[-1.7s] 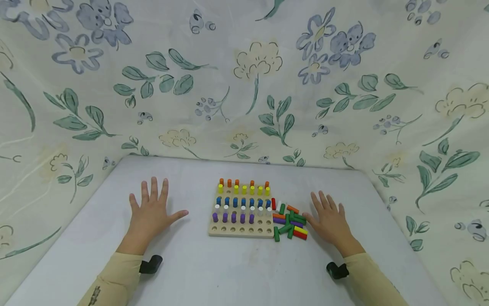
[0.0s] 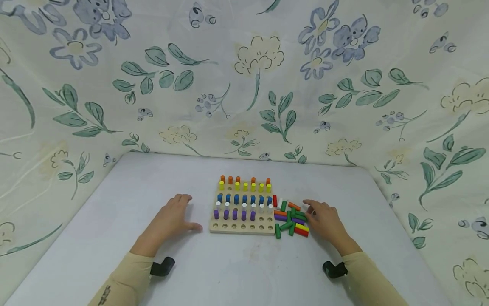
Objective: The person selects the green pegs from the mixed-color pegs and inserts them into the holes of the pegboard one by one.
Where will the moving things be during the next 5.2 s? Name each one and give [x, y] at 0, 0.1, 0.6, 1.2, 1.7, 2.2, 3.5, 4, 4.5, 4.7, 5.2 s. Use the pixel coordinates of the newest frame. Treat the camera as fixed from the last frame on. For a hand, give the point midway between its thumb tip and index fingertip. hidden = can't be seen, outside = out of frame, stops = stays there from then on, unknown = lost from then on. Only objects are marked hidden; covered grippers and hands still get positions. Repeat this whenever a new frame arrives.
green wooden peg: [300, 213] [300, 213] [300, 213] [300, 213] [300, 213] [303, 213] [310, 210] [310, 209] [309, 208] [309, 207] [305, 205]
left hand: [185, 213] [187, 213] [192, 216] [197, 214] [202, 217] stops

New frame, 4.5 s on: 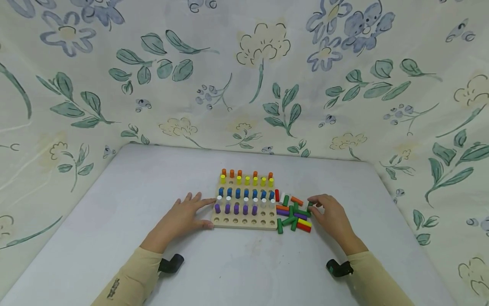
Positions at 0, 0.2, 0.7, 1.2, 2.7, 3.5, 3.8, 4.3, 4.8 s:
green wooden peg: [312, 204] [311, 203] [308, 201] [305, 202] [295, 206] [286, 207] [282, 208] [276, 211] [269, 211]
right hand: [295, 204] [294, 203] [291, 202] [288, 202] [278, 205] [270, 208] [266, 209] [259, 211] [253, 211]

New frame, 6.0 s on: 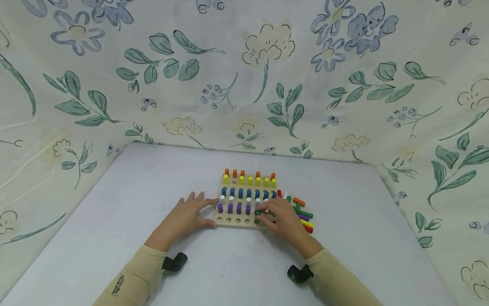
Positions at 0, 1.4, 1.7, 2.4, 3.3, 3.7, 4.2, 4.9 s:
green wooden peg: [260, 213] [241, 215] [238, 215] [231, 214] [221, 215] stops
right hand: [244, 214] [226, 214] [222, 214] [215, 214] [207, 214] [206, 214] [207, 215] [214, 215]

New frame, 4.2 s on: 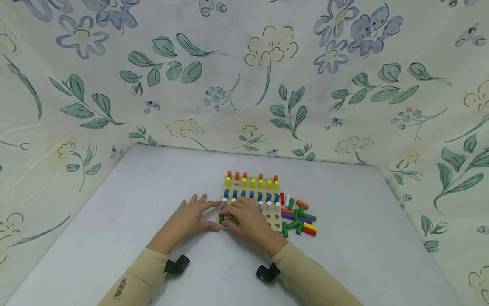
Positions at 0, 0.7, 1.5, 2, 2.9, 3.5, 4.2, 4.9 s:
right hand: [209, 217] [216, 218] [222, 219] [228, 221] [234, 222] [238, 224] [244, 223] [254, 223]

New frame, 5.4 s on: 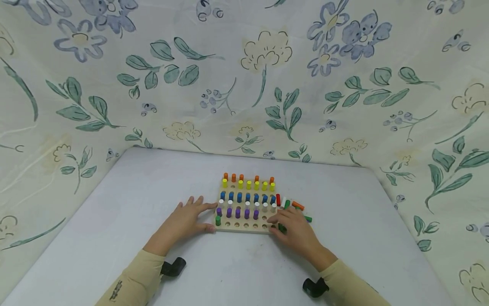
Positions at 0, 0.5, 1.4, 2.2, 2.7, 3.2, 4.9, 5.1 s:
right hand: [256, 225] [261, 225] [266, 226] [267, 226] stops

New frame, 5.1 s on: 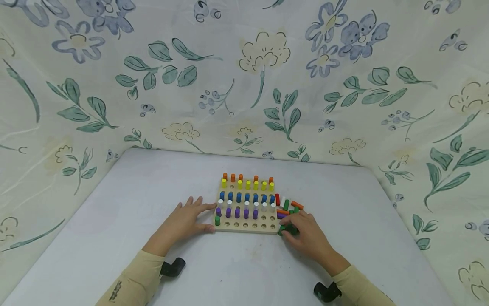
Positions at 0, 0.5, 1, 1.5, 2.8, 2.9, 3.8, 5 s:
green wooden peg: [283, 228] [283, 227] [279, 225] [275, 224] [264, 224] [263, 224] [254, 223] [239, 223]
right hand: [268, 227] [267, 226] [263, 225] [260, 224] [248, 223] [248, 223] [240, 222] [225, 221]

